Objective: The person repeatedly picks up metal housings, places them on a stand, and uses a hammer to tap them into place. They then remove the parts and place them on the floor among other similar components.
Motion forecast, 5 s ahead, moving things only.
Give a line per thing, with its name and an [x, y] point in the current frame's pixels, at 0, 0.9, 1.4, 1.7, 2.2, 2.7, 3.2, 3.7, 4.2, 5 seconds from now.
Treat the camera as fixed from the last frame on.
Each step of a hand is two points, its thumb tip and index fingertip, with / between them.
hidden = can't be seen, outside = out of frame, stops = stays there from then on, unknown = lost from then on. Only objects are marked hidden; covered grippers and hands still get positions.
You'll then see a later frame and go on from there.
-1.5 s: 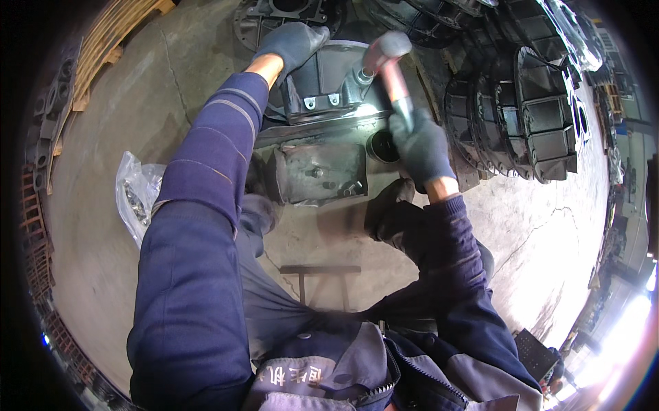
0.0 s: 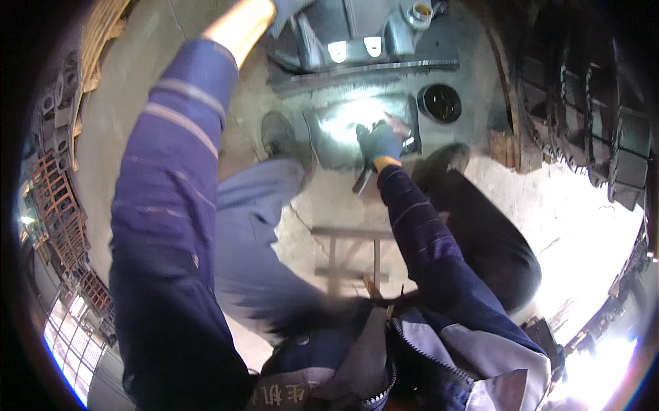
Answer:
red-handled hammer: [385, 141] [376, 168] [376, 168] [376, 168] [376, 168] [376, 168] [376, 168] [402, 163] hidden [494, 52]
gray metal bell housing: [355, 29] [365, 21] [366, 19] [365, 18] [365, 19] [362, 18] [359, 30] [364, 17] stops
steel driver punch: hidden [417, 104] [475, 10] [464, 4] outside outside [428, 16] stops
right hand: [360, 130]/[374, 128] [417, 106]/[415, 100] [470, 32]/[468, 5] [468, 18]/[462, 1] [459, 6]/outside [426, 9]/outside [386, 158]/[389, 158] [388, 151]/[385, 161] unknown

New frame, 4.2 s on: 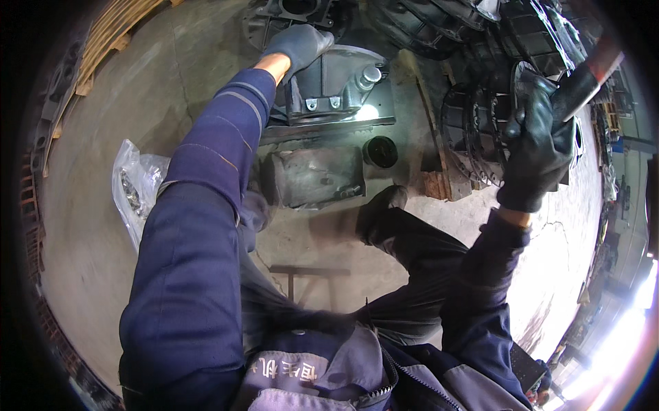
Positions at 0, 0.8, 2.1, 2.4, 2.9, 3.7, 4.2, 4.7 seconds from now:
red-handled hammer: [602, 62] [394, 89] [449, 32] [457, 75] [610, 89] [391, 89] [397, 103] [516, 80]
left hand: [328, 38]/[314, 44] [331, 42]/[318, 44] [331, 39]/[319, 40] [329, 41]/[318, 42] [329, 44]/[319, 47] stops
right hand: [518, 103]/[518, 97] [415, 143]/[424, 145] [468, 101]/[481, 101] [428, 120]/[436, 116] [497, 81]/[501, 72] [425, 139]/[433, 138] [414, 154]/[424, 154] [459, 105]/[458, 101]

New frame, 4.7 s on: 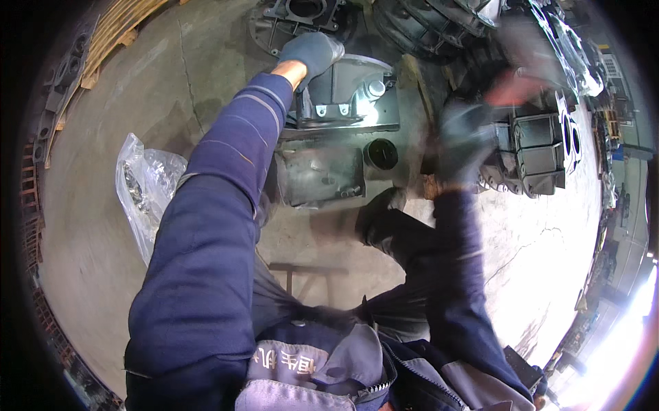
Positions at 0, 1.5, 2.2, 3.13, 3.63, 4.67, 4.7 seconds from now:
red-handled hammer: [512, 85] [328, 203] stops
gray metal bell housing: [340, 90] [338, 91] [340, 92] [342, 103] [331, 103] [452, 115] [460, 115]
steel driver punch: [375, 89] [376, 90] [353, 172] hidden hidden hidden hidden
left hand: [337, 47]/[328, 49] [338, 49]/[325, 49] [335, 48]/[320, 53] [338, 64]/[326, 74] [332, 74]/[321, 81] [468, 36]/[420, 44] [491, 39]/[441, 42]
right hand: [457, 109]/[456, 105] [373, 98]/[391, 85] [360, 165]/[363, 164] [335, 133]/[342, 133] [357, 148]/[348, 150] [455, 185]/[425, 165] [462, 192]/[435, 170]

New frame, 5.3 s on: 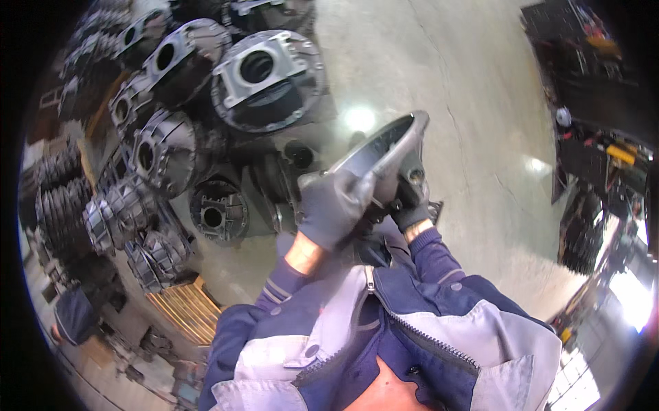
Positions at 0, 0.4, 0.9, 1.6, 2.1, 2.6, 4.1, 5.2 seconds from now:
gray metal bell housing: [377, 170] [475, 114] [506, 38] outside outside outside outside outside
left hand: [371, 176]/[356, 189] [473, 100]/[454, 108] [552, 40]/[533, 31] outside outside [482, 27]/[487, 27] outside [465, 161]/[464, 165]
right hand: [414, 174]/[398, 170] [503, 128]/[487, 115] [528, 77]/[517, 68] outside outside outside outside [334, 35]/[328, 40]

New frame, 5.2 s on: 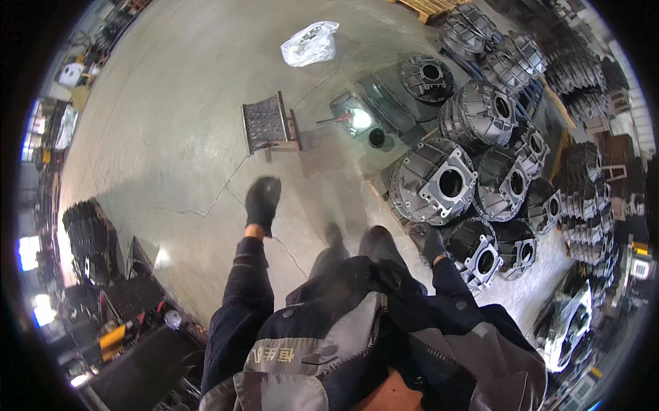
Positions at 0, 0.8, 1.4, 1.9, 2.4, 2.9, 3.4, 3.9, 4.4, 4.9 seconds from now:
gray metal bell housing: [426, 78] [426, 78] [426, 78] [427, 78] [426, 66] [394, 90] [394, 95] [395, 84] [386, 77] [380, 86]
left hand: [277, 183]/[274, 181] [341, 12]/[345, 7] [403, 37]/[404, 38] [398, 59]/[398, 59] [404, 54]/[404, 56] [398, 77]/[395, 74] [402, 85]/[402, 81] [408, 79]/[405, 74] [405, 73]/[402, 71] [406, 70]/[402, 70]
right hand: [412, 232]/[413, 227] [429, 104]/[429, 102] [422, 70]/[421, 73] [428, 74]/[427, 82] [440, 88]/[435, 84] [391, 118]/[387, 116] [370, 114]/[376, 116] [364, 107]/[366, 109] [391, 115]/[387, 107] [352, 136]/[350, 143]

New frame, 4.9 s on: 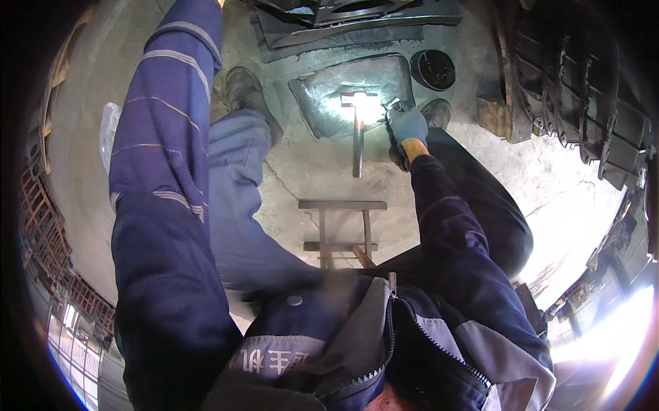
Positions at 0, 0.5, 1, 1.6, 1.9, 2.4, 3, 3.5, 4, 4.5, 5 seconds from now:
gray metal bell housing: [345, 8] outside outside [376, 40] outside stops
brass-lined bushing: hidden hidden hidden [483, 44] [451, 50] outside [444, 1] [457, 7] outside outside [458, 15]
left hand: outside outside outside outside [465, 58]/[466, 34] outside [405, 5]/outside [449, 16]/outside outside outside outside
right hand: [395, 106]/[400, 112] [376, 111]/[380, 110] [384, 110]/[387, 106] [498, 54]/[498, 53] [457, 53]/[457, 30] [364, 16]/outside [431, 31]/outside [422, 35]/outside [462, 22]/outside [461, 25]/outside [464, 44]/[471, 7]

